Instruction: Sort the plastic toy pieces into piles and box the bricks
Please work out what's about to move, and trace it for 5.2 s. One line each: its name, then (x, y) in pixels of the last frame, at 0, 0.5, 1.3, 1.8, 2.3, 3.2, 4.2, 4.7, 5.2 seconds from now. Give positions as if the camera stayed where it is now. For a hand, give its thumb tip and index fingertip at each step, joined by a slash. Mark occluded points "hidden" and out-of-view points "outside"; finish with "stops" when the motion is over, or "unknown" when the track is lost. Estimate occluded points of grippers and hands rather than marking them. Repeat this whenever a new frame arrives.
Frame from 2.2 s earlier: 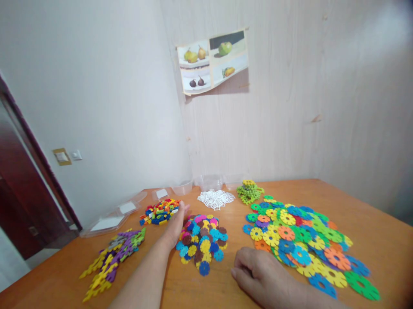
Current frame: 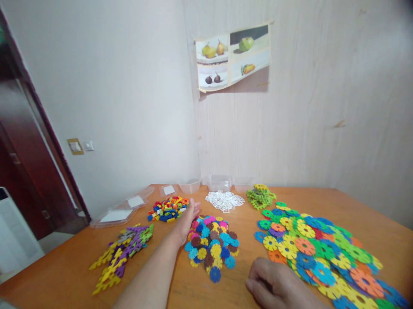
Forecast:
left hand: (190, 201)/(202, 203) (198, 205)/(204, 207) (200, 206)/(204, 208) (199, 205)/(204, 208) (201, 208)/(199, 217) (186, 199)/(183, 211) (186, 198)/(187, 209) (194, 208)/(198, 212) (196, 205)/(194, 201)

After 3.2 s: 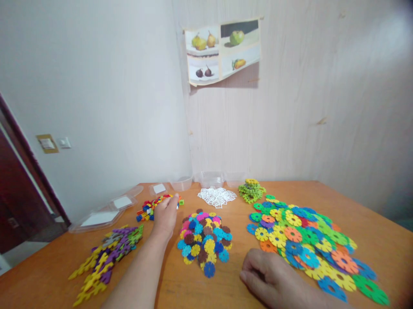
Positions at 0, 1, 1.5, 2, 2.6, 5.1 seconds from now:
left hand: (178, 196)/(174, 209) (178, 196)/(179, 207) (186, 205)/(191, 209) (188, 202)/(186, 199) (182, 200)/(182, 205) unknown

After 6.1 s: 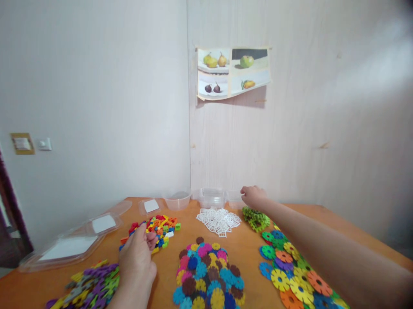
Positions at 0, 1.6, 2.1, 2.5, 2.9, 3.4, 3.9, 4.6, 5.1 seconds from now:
clear rectangular plastic box: (237, 199) (239, 189) (236, 183) (210, 205) (198, 219) (167, 219) (166, 221) (172, 226) (185, 238)
pile of small multicolored gear discs: (208, 276) (208, 276) (208, 276) (208, 276) (208, 276) (211, 295) (212, 300) outside outside
left hand: (147, 225)/(148, 230) (146, 225)/(147, 231) (147, 224)/(149, 228) (165, 215)/(172, 216) (175, 219)/(179, 216) (141, 218)/(149, 219) (137, 218)/(147, 221) (148, 218)/(156, 223) (164, 226)/(170, 234)
right hand: (245, 196)/(242, 194) (241, 195)/(238, 196) (238, 191)/(236, 192) (219, 224)/(215, 224) (209, 245)/(200, 241) (189, 274)/(187, 254) (181, 290)/(179, 262) outside/(192, 280) outside/(193, 280)

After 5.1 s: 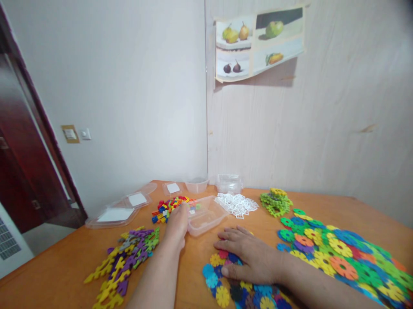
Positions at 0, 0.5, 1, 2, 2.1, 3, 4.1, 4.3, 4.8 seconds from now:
left hand: (187, 204)/(192, 210) (187, 208)/(187, 211) (171, 215)/(174, 210) (173, 216)/(174, 216) (175, 215)/(174, 215) (174, 216)/(175, 214) (174, 219)/(176, 222) (172, 221)/(174, 223) (184, 200)/(185, 196)
right hand: (227, 279)/(214, 248) (227, 242)/(225, 245) (238, 222)/(238, 229) (218, 214)/(217, 213) (223, 211)/(220, 214) (227, 218)/(229, 226) (229, 222)/(230, 226) stops

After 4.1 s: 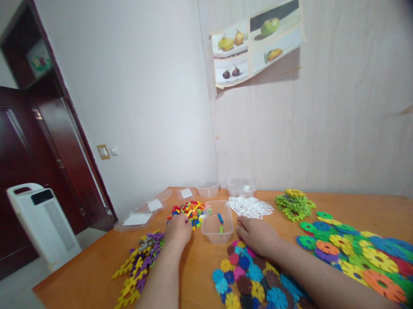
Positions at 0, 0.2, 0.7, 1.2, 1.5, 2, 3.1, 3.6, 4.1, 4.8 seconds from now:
yellow brick: hidden hidden hidden hidden hidden hidden (207, 209) (216, 214) stops
left hand: (187, 223)/(189, 226) (185, 225)/(188, 227) (194, 205)/(195, 201) (193, 223)/(190, 227) (190, 224)/(191, 227) (194, 209)/(194, 205) (197, 209)/(196, 206) (194, 221)/(196, 219) (193, 225)/(195, 225) (196, 209)/(196, 205)
right hand: (240, 226)/(242, 231) (238, 227)/(242, 230) (238, 228)/(243, 232) (238, 228)/(242, 232) (238, 229)/(243, 233) (238, 230)/(243, 233) (241, 228)/(240, 227) (227, 231)/(225, 220) (235, 217)/(231, 213) (235, 216)/(234, 220)

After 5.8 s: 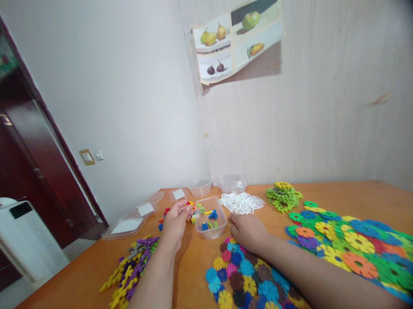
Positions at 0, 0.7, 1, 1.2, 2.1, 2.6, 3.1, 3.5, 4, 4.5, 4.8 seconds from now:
left hand: (190, 209)/(189, 204) (189, 224)/(192, 225) (187, 210)/(186, 210) (188, 205)/(188, 202) (192, 208)/(191, 206) (183, 217)/(184, 208) (187, 218)/(188, 218) (185, 209)/(184, 208) (186, 218)/(187, 216) (185, 230)/(188, 231) (192, 209)/(191, 205)

